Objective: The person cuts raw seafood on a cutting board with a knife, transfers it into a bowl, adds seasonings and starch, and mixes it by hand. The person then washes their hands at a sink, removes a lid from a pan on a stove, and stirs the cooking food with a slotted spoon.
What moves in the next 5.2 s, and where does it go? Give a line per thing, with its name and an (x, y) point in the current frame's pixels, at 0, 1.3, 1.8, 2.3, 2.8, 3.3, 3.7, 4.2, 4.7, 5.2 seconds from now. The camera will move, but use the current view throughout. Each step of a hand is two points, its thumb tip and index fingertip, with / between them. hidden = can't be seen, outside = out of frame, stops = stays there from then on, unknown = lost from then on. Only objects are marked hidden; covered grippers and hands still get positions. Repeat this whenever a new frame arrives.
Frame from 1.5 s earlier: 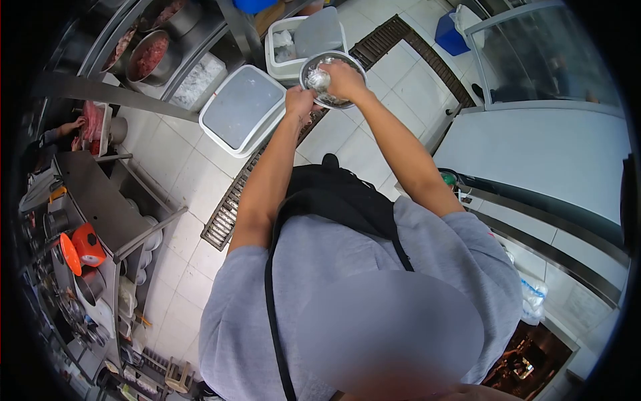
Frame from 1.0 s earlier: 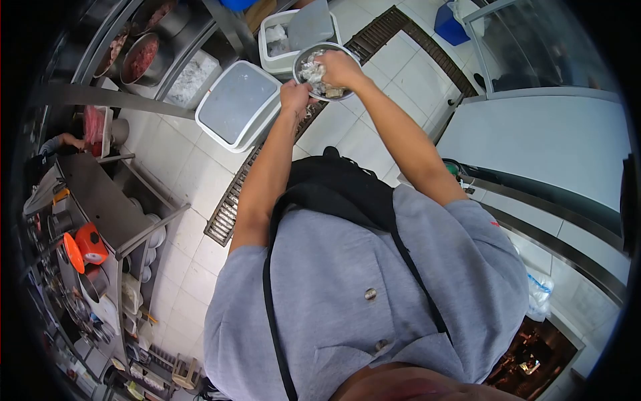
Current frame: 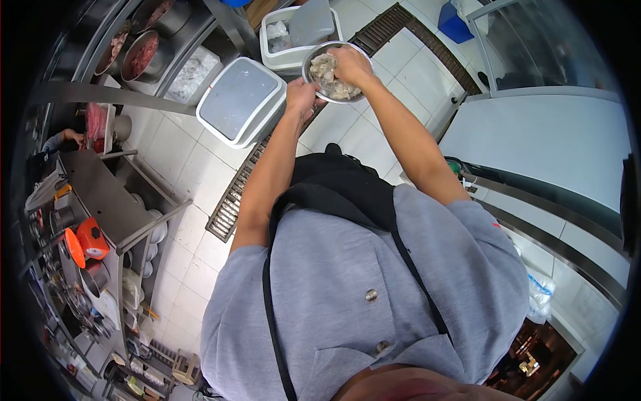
steel bowl of raw seafood: (338, 72) (328, 76) (327, 75) (326, 74) (332, 76) (339, 80) (332, 79) (339, 80) (359, 77) (369, 82)
left hand: (319, 86)/(321, 81) (310, 88)/(312, 84) (306, 87)/(309, 83) (306, 86)/(308, 82) (314, 88)/(316, 84) (318, 88)/(321, 83) (312, 90)/(314, 86) (321, 93)/(324, 89) (341, 90)/(343, 84) (351, 91)/(354, 86)
right hand: (335, 74)/(329, 52) (327, 88)/(307, 70) (327, 72)/(304, 62) (328, 75)/(307, 70) (334, 78)/(323, 62) (335, 85)/(314, 75) (333, 88)/(316, 74) (338, 78)/(325, 65) (351, 82)/(348, 64) (357, 89)/(345, 67)

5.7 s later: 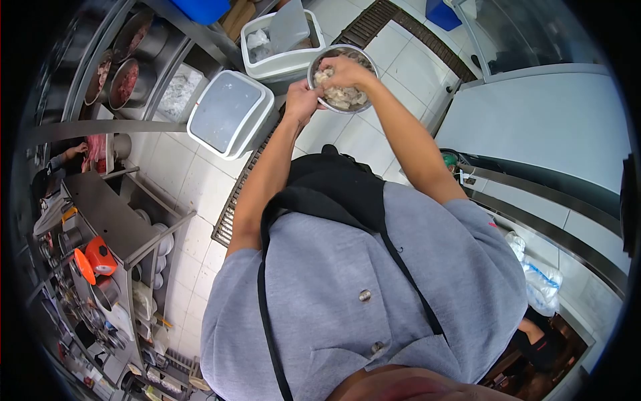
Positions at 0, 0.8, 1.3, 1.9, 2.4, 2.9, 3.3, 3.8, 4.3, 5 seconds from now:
steel bowl of raw seafood: (343, 78) (336, 87) (351, 75) (374, 11) outside outside outside hidden hidden hidden
left hand: (323, 92)/(326, 86) (317, 97)/(319, 94) (335, 90)/(337, 84) (362, 23)/(362, 18) outside outside outside unknown
right hand: (328, 85)/(319, 69) (334, 89)/(328, 84) (356, 79)/(349, 66) (368, 17)/(365, 4) outside outside outside outside unknown

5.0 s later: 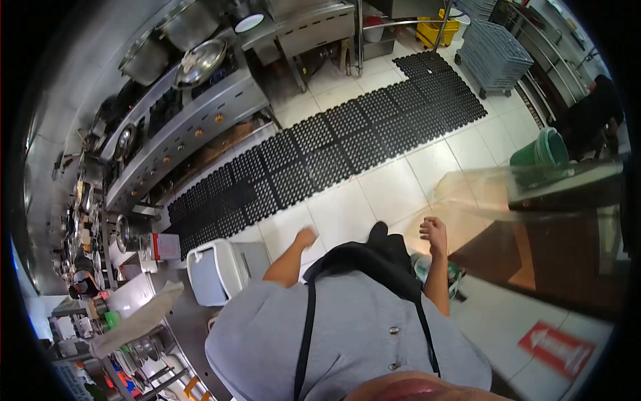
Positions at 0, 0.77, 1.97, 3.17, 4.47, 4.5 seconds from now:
left hand: (316, 238)/(312, 240) (361, 46)/(361, 49) outside outside outside outside
right hand: (427, 221)/(425, 219) (469, 84)/(468, 85) outside outside stops

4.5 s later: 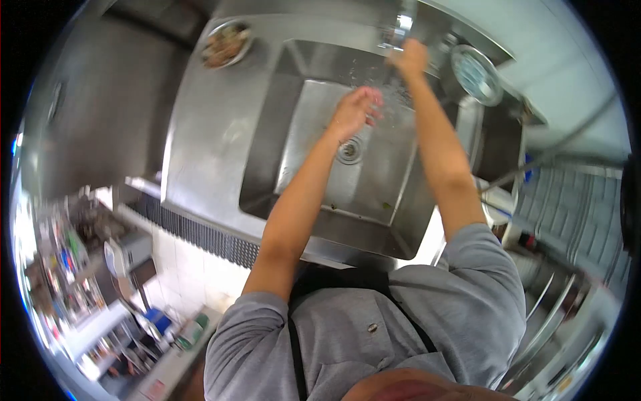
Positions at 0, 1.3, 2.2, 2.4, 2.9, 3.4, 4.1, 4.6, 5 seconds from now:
steel lid with cloth on its handle: (87, 172) (87, 172) (89, 167) (91, 164) (74, 176) (85, 162) (88, 167) stops
left hand: (365, 96)/(373, 103) (216, 302)/(218, 301) (140, 287)/(143, 288) (116, 279)/(119, 280) (105, 234)/(110, 233) (99, 229)/(103, 231) (95, 207)/(98, 208) (80, 173)/(78, 169) (79, 186)/(78, 184)
right hand: (388, 40)/(394, 46) (146, 235)/(141, 232) (81, 170)/(80, 168) (82, 166)/(82, 164) (66, 174)/(65, 175) (78, 166)/(79, 164) (69, 167)/(71, 163) (78, 122)/(82, 117) (83, 113)/(89, 110)

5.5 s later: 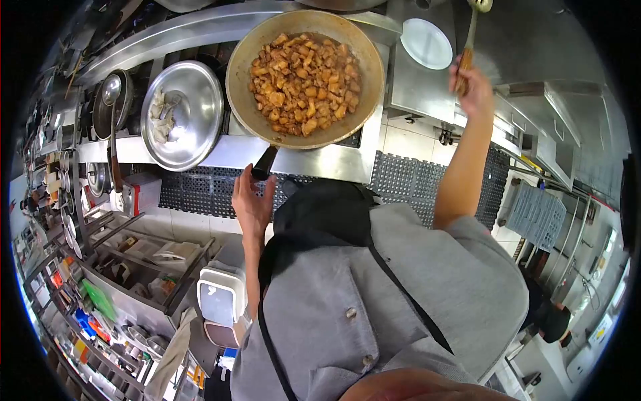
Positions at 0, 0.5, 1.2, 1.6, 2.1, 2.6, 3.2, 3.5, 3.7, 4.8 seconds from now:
long metal slotted spoon: (470, 42) (374, 43) (346, 93) (354, 134) (352, 110) (374, 69) (352, 94) (345, 109) (352, 114) (381, 28)
left hand: (271, 178)/(251, 167) (269, 177)/(251, 166) (268, 177)/(251, 167) (270, 175)/(252, 166) (272, 175)/(257, 168) (271, 174)/(256, 167) (272, 174)/(257, 165) (271, 173)/(257, 164) (272, 172)/(257, 163) (249, 164)/(236, 152)
right hand: (466, 60)/(461, 56) (403, 78)/(410, 73) (392, 120)/(403, 111) (407, 162)/(410, 148) (405, 132)/(396, 114) (418, 76)/(415, 65) (377, 111)/(372, 102) (394, 145)/(383, 124) (417, 150)/(396, 125) (405, 38)/(400, 28)

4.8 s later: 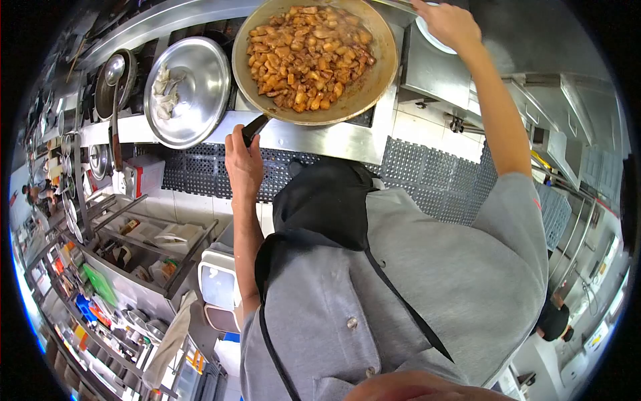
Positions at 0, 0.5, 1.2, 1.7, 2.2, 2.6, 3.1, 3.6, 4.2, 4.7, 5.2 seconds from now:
wok pan with black handle: (314, 58) (307, 58) (288, 72) (292, 72) (295, 74) (299, 71) (304, 68) (302, 68) (298, 72) (293, 74) (288, 75)
long metal slotted spoon: (399, 4) (357, 34) (257, 40) (386, 84) (339, 100) (329, 80) (391, 90) (352, 104) (365, 67) (340, 111) (324, 109)
left hand: (256, 137)/(243, 124) (250, 134)/(235, 123) (248, 130)/(233, 126) (263, 140)/(247, 136) (265, 142)/(249, 138) (266, 141)/(250, 138) (265, 141)/(250, 134) (271, 141)/(257, 135) (265, 140)/(250, 134) stops
right hand: (423, 15)/(418, 6) (406, 40)/(391, 29) (276, 29)/(288, 21) (443, 104)/(457, 91) (387, 118)/(370, 107) (364, 110)/(366, 93) (420, 129)/(425, 117) (383, 133)/(384, 123) (393, 108)/(400, 101) (381, 155)/(386, 148) (365, 147)/(372, 141)

